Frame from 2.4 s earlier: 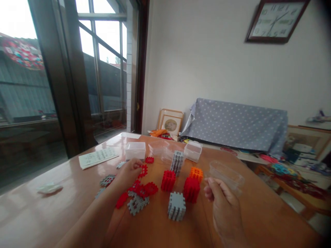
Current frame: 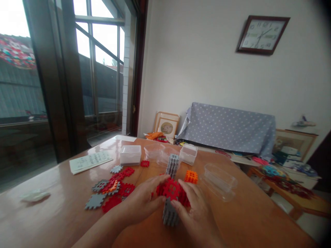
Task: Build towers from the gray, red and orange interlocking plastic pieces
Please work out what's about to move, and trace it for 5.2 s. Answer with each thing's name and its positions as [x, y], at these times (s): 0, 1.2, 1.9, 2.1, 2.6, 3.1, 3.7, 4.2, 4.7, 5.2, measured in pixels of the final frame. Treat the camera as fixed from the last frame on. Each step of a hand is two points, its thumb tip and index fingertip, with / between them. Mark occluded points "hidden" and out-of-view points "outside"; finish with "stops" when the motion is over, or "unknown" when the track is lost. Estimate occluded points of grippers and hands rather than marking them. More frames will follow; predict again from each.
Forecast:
red interlocking square piece: [172, 190] [165, 177] stops
red interlocking square piece: [145, 163] [145, 163] [145, 163] [145, 163] [145, 162] [146, 183] [144, 185] [145, 183] [143, 184] [142, 176]
left hand: [164, 199]/[170, 177] [162, 182]/[162, 173] [146, 170]/[149, 168] [143, 172]/[145, 171] [152, 170]/[150, 166] [144, 177]/[144, 177] [143, 188]/[141, 185] [141, 187]/[140, 187] [145, 188]/[142, 183] [144, 176]/[141, 181]
right hand: [176, 201]/[179, 182] [186, 191]/[187, 179] [184, 193]/[180, 191] [184, 194]/[180, 192] [186, 193]/[181, 192] [185, 195]/[180, 194] [185, 195]/[181, 194] [183, 195]/[179, 195] stops

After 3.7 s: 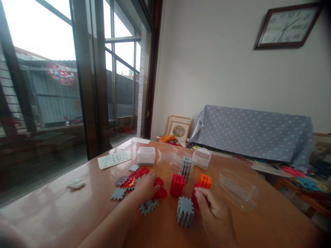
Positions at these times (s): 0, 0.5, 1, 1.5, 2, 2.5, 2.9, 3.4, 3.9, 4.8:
red interlocking square piece: [159, 183] [160, 181] [158, 182] [158, 174] [160, 173] [169, 177] [182, 188] [187, 195] [186, 190] [179, 175]
left hand: [158, 186]/[156, 183] [157, 185]/[156, 185] [160, 186]/[157, 181] [159, 174]/[157, 179] [160, 173]/[161, 172] [169, 182]/[169, 178] [184, 199]/[186, 197] [180, 204]/[186, 184] [179, 198]/[182, 181] [177, 183]/[176, 172]
right hand: [199, 194]/[195, 194] [197, 195]/[193, 195] [196, 195]/[192, 195] [195, 195]/[191, 195] [194, 196]/[190, 196] [187, 201]/[184, 196] [190, 195]/[184, 198] [195, 190]/[189, 189] [200, 188]/[193, 184] [204, 186]/[198, 186]

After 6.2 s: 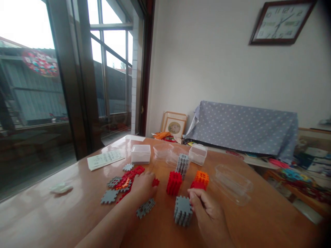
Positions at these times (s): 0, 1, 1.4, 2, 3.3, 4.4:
red interlocking square piece: [155, 182] [182, 189] [189, 200] [189, 203] [176, 175] [175, 175]
left hand: [156, 186]/[154, 183] [174, 187]/[178, 181] [180, 205]/[183, 183] [181, 211]/[183, 192] [172, 180]/[171, 171] [145, 194]/[148, 190]
right hand: [192, 195]/[187, 197] [189, 195]/[185, 199] [195, 190]/[189, 188] [197, 188]/[192, 188] [203, 185]/[197, 188] [195, 192]/[190, 197]

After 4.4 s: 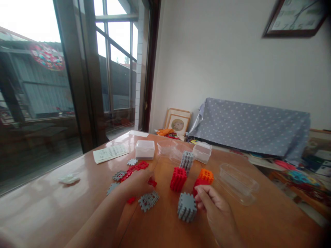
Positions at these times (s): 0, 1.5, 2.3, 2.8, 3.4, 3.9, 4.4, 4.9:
red interlocking square piece: [152, 183] [185, 185] [188, 186] [189, 193] [180, 167] [181, 169] stops
left hand: [150, 188]/[152, 185] [183, 189]/[182, 182] [189, 197]/[186, 190] [183, 202]/[186, 184] [175, 174]/[174, 164] [176, 175]/[175, 166] [176, 175]/[176, 165] [156, 164]/[156, 161]
right hand: [200, 189]/[195, 194] [194, 192]/[189, 195] [195, 190]/[193, 201] [197, 189]/[199, 204] [203, 185]/[196, 189] [204, 185]/[197, 189] [204, 185]/[198, 189] [203, 187]/[197, 191]

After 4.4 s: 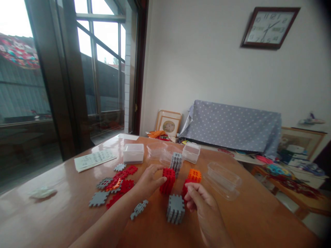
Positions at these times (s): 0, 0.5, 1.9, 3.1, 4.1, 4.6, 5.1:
gray solid interlocking piece: [120, 167] [120, 167] [135, 179] [168, 210] [177, 201] stops
red interlocking square piece: [131, 169] [131, 169] [131, 169] [131, 169] [131, 169] [131, 169] [134, 178]
left hand: [165, 178]/[165, 168] [144, 168]/[145, 165] [134, 184]/[135, 178] [168, 197]/[167, 184] [166, 198]/[168, 195] [144, 169]/[144, 169] [138, 181]/[139, 177]
right hand: [190, 186]/[185, 190] [190, 188]/[185, 193] [189, 189]/[184, 194] [176, 221]/[170, 198] [182, 212]/[180, 194] [182, 204]/[181, 190] [183, 199]/[180, 191]

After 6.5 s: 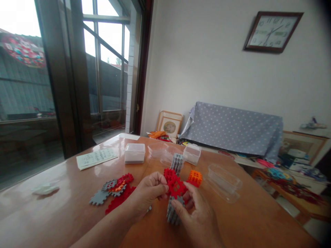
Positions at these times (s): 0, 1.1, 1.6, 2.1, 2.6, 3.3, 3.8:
red interlocking square piece: [176, 186] [182, 204] [183, 206] [168, 168] [169, 171] stops
left hand: [170, 188]/[165, 187] [176, 216]/[183, 195] [176, 219]/[180, 197] [164, 175]/[163, 165] [166, 177]/[165, 168] [144, 163]/[145, 162] [131, 177]/[125, 175]
right hand: [176, 202]/[183, 184] [189, 194]/[186, 194] [190, 190]/[186, 188] [197, 185]/[192, 190] [198, 184]/[193, 189] [197, 187]/[192, 190] [189, 192]/[184, 194]

